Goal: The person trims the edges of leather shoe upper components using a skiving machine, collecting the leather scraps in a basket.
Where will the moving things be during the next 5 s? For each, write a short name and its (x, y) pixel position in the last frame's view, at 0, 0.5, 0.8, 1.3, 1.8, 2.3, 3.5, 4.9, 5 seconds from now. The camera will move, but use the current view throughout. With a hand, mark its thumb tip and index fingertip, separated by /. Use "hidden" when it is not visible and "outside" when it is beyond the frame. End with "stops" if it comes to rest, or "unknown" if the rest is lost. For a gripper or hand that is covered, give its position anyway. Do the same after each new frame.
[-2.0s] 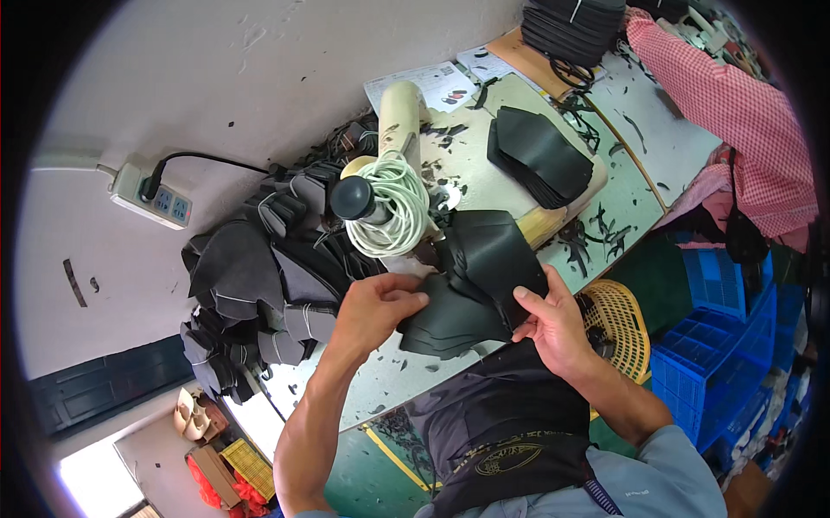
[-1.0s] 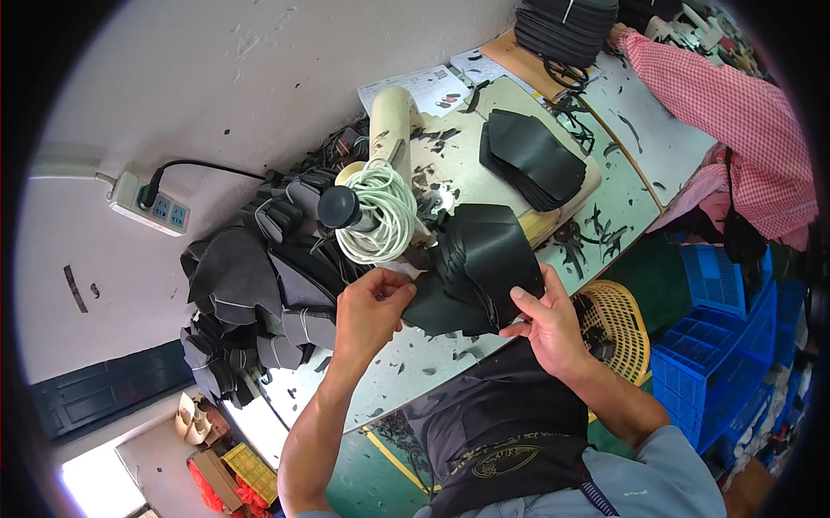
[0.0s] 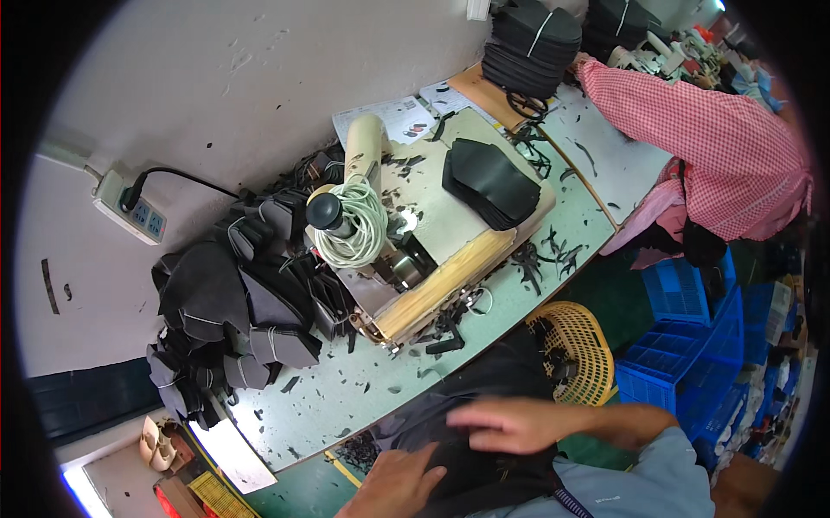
stack of black leather pieces: (460, 464) (439, 415) (382, 341) (378, 343) (399, 319) (399, 318) (386, 329) (414, 303) (423, 298)
second stack of black leather pieces: (490, 183) (467, 166) (479, 163) stops
left hand: (444, 476)/(436, 442) (422, 419)/(421, 397) (378, 317)/(372, 317) (387, 307)/(382, 302) (385, 295)/(373, 292) (382, 305)/(377, 297) (376, 310)/(371, 303) (383, 307)/(384, 289) (378, 323)/(383, 306)
right hand: (476, 435)/(458, 410) (478, 204)/(488, 174) (447, 256)/(443, 235) (453, 275)/(423, 244) (465, 281)/(452, 272) (470, 269)/(452, 266) (473, 262)/(447, 260) (466, 266)/(433, 261) (474, 265)/(448, 258)

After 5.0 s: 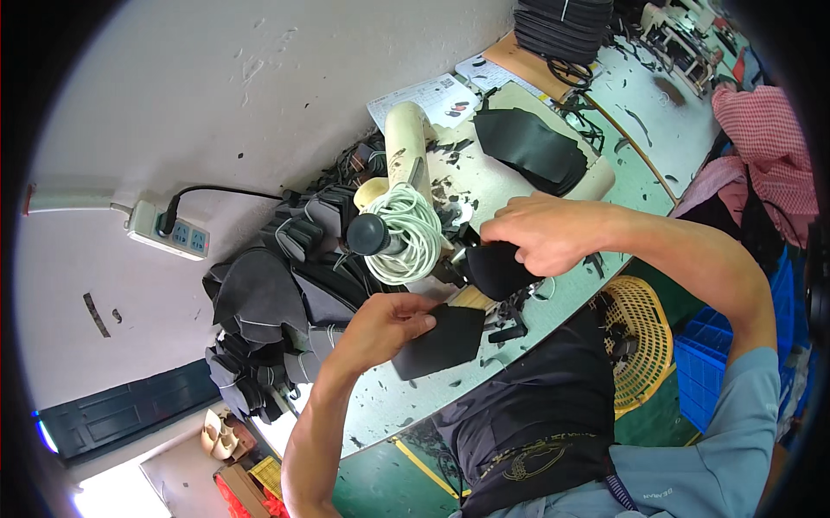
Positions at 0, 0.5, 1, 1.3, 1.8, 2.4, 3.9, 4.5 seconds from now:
stack of black leather pieces: (480, 291) (490, 293) (543, 298) (543, 210) (522, 160) (479, 437) (503, 437) (632, 348)
second stack of black leather pieces: (529, 150) (529, 150) (529, 150) (529, 150) (526, 155) (485, 442) (497, 453) (632, 354)
white rubber band: (543, 287) (543, 287) (543, 287) (543, 287) (543, 287) (543, 287) (499, 441) (632, 352)
left hand: (435, 320)/(439, 300) (448, 284)/(436, 290) (523, 288)/(540, 268) (537, 226)/(523, 210) (524, 165)/(525, 163) (478, 453)/(473, 403) (495, 444)/(500, 409) (579, 399)/(571, 357)
right hand: (531, 254)/(503, 247) (532, 265)/(495, 265) (577, 298)/(547, 282) (557, 206)/(528, 157) (520, 157)/(517, 143) (548, 306)/(545, 293) (545, 442)/(506, 406) (624, 363)/(648, 328)

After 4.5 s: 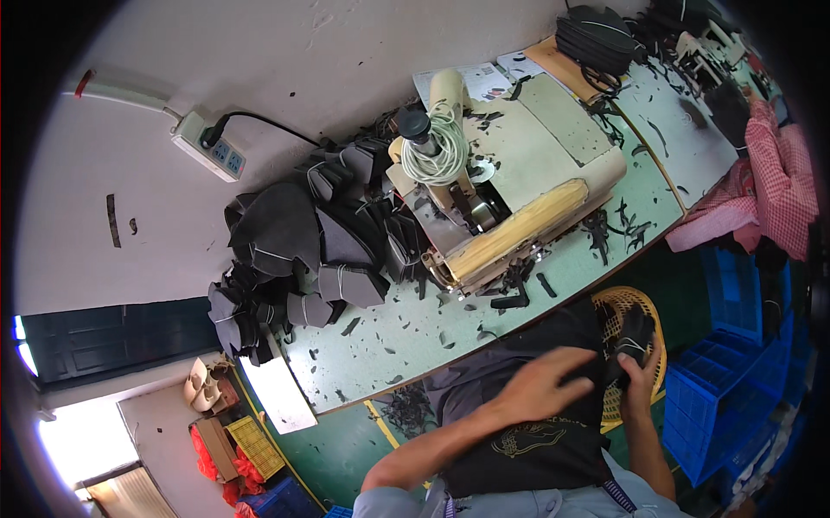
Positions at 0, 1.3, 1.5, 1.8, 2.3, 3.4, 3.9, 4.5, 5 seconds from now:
bundle of curved dark leather pieces: hidden (407, 367) (415, 365) (432, 393) (424, 370) (423, 362) (438, 354) (453, 319) (486, 352)
small stack of curved dark leather pieces: hidden hidden hidden hidden hidden hidden hidden (420, 344) (407, 332)
white rubber band: hidden (406, 360) (418, 359) (454, 376) hidden hidden (505, 290) stops
left hand: (576, 377)/(573, 332) (405, 373)/(386, 351) (406, 372)/(396, 347) (421, 395)/(428, 373) (413, 372)/(425, 355) (410, 368)/(423, 355) (419, 359)/(424, 349) (386, 335)/(393, 327) (456, 320)/(462, 292)
right hand: (622, 357)/(649, 329) (424, 371)/(426, 362) (434, 358)/(444, 362) (490, 359)/(495, 356) (543, 273)/(550, 260) (482, 314)/(489, 304) (433, 367)/(447, 345) (451, 338)/(459, 325) (480, 312)/(450, 332)

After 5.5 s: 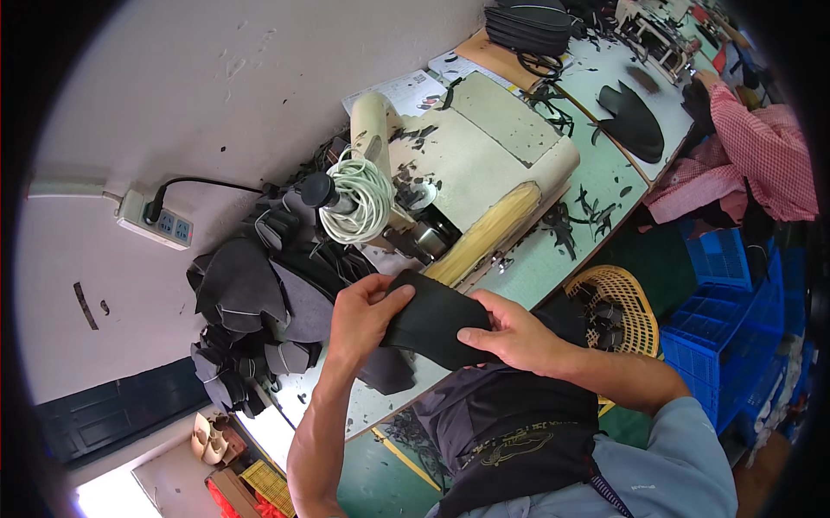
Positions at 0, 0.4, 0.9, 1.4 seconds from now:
bundle of curved dark leather pieces: (434, 320) (433, 315) (450, 294) (449, 290)
right hand: (463, 331)/(456, 309) (464, 319)/(458, 298) (472, 312)/(466, 282) (476, 303)/(472, 269)

